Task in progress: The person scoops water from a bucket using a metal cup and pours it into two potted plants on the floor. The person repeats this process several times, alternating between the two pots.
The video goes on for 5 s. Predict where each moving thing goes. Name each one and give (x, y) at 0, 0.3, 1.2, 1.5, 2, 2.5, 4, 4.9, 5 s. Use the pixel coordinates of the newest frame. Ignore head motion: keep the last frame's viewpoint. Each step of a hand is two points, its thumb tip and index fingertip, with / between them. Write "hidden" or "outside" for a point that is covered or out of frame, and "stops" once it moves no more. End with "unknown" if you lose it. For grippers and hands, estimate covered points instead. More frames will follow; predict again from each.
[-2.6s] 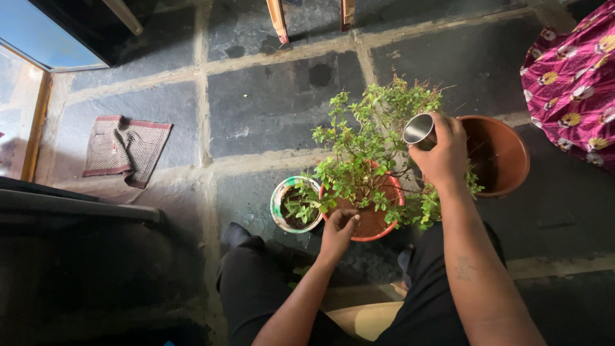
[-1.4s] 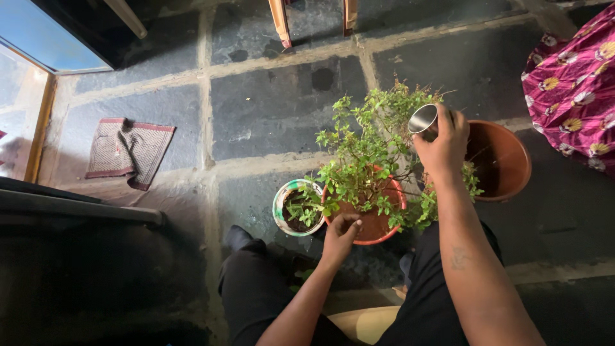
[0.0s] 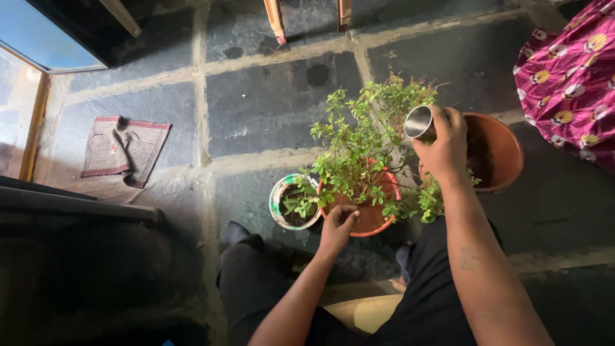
steel cup: (421, 124) (417, 130) (420, 128) (420, 124) (423, 125) (420, 130) (412, 144) (425, 150) (426, 150)
left hand: (356, 214)/(355, 210) (357, 214)/(356, 211) (359, 215)/(358, 211) (359, 215)/(358, 212) (358, 215)/(358, 211) (358, 214)/(357, 211) (346, 207)/(344, 203) (331, 198)/(328, 194) (332, 199)/(330, 194)
right hand: (415, 137)/(430, 106) (410, 144)/(423, 112) (414, 142)/(425, 109) (416, 139)/(427, 106) (418, 138)/(430, 107) (417, 145)/(427, 110) (406, 158)/(414, 126) (420, 168)/(428, 133) (421, 166)/(429, 133)

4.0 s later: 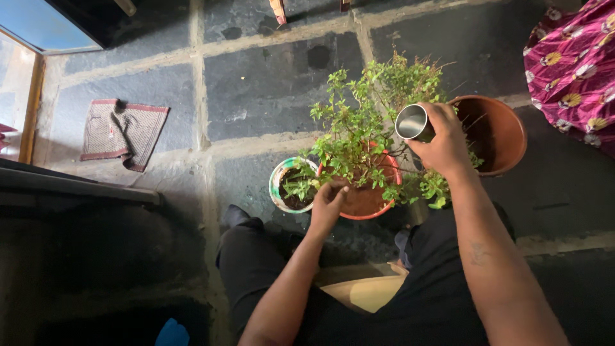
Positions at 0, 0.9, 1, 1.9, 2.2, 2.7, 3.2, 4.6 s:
steel cup: (414, 124) (427, 130) (429, 130) (430, 125) (422, 123) (402, 124) (385, 135) (423, 139)
left hand: (346, 189)/(344, 186) (331, 181)/(328, 177) (332, 182)/(330, 176) (349, 191)/(347, 188) (351, 193)/(349, 192) (349, 191)/(348, 190) (348, 191)/(346, 191) (397, 228)/(398, 210)
right hand: (408, 139)/(417, 105) (422, 149)/(431, 113) (423, 146)/(432, 112) (425, 139)/(433, 107) (417, 139)/(426, 106) (402, 139)/(406, 106) (383, 154)/(387, 118) (413, 153)/(431, 121)

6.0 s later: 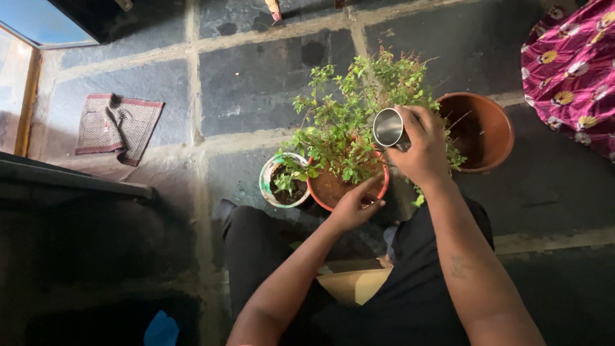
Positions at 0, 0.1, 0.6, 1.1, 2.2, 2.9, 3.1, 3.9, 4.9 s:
steel cup: (390, 129) (386, 129) (377, 129) (374, 129) (377, 130) (380, 144) (378, 141) (376, 141) (377, 151)
left hand: (382, 206)/(378, 173) (381, 205)/(376, 172) (378, 203)/(375, 171) (380, 204)/(378, 173) (379, 202)/(375, 170) (374, 197)/(371, 167) (376, 199)/(372, 170) (373, 199)/(370, 169) (362, 187)/(363, 163)
right hand: (388, 142)/(396, 107) (385, 143)/(390, 107) (377, 147)/(379, 110) (374, 145)/(377, 110) (377, 149)/(380, 112) (382, 160)/(381, 126) (381, 161)/(380, 124) (379, 158)/(376, 123) (379, 168)/(375, 132)

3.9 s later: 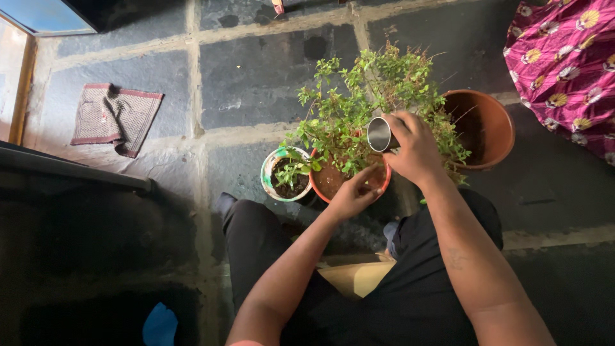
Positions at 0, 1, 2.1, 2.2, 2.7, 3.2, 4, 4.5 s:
steel cup: (382, 135) (384, 145) (388, 148) (389, 144) (400, 130) (388, 123) (372, 115) (365, 119)
left hand: (377, 193)/(374, 164) (366, 182)/(367, 157) (371, 190)/(378, 165) (374, 189)/(380, 169) (376, 200)/(383, 190) (354, 190)/(358, 176) (333, 168)/(329, 153) (339, 167)/(332, 151)
right hand: (385, 152)/(384, 117) (385, 162)/(383, 126) (388, 166)/(387, 130) (388, 161)/(390, 126) (391, 146)/(402, 110) (381, 139)/(393, 102) (364, 130)/(378, 95) (357, 134)/(367, 97)

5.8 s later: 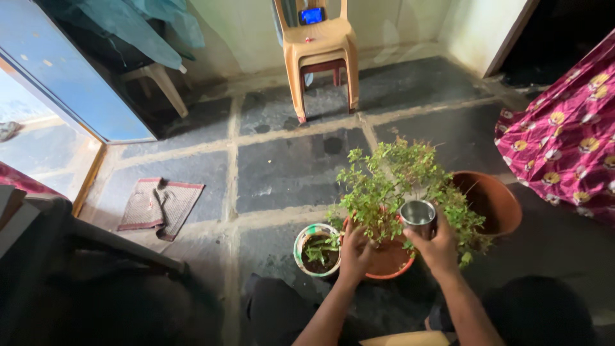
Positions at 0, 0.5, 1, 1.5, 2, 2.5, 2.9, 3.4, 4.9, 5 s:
steel cup: (418, 218) (428, 235) (425, 232) (411, 227) (433, 171) (433, 164) (432, 166) (428, 162) (418, 170) (418, 170)
left hand: (371, 243)/(366, 229) (366, 246)/(363, 237) (366, 261)/(364, 252) (340, 237)/(340, 232) (346, 219)/(345, 214) (349, 213)/(342, 204) (356, 217)/(348, 207) (363, 221)/(355, 206) (372, 228)/(363, 211) (373, 228)/(363, 210)
right hand: (406, 230)/(421, 208) (418, 249)/(430, 224) (414, 247)/(426, 224) (400, 245)/(409, 218) (419, 187)/(429, 173) (423, 182)/(431, 157) (425, 183)/(434, 153) (418, 180)/(431, 150) (416, 188)/(421, 154) (417, 188)/(420, 153)

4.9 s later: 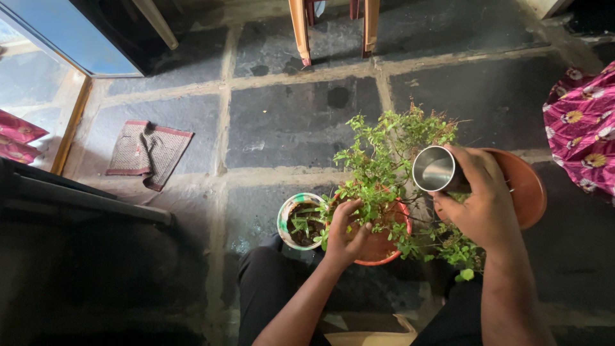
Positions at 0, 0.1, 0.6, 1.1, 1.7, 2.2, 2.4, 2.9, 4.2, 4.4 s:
steel cup: (438, 170) (438, 169) (433, 173) (419, 178) (409, 183) (406, 184) stops
right hand: (432, 193)/(446, 149) (432, 191)/(446, 147) (427, 195)/(435, 150) (418, 199)/(421, 155) (417, 204)/(412, 161) (409, 203)/(408, 162) (414, 203)/(408, 162) stops

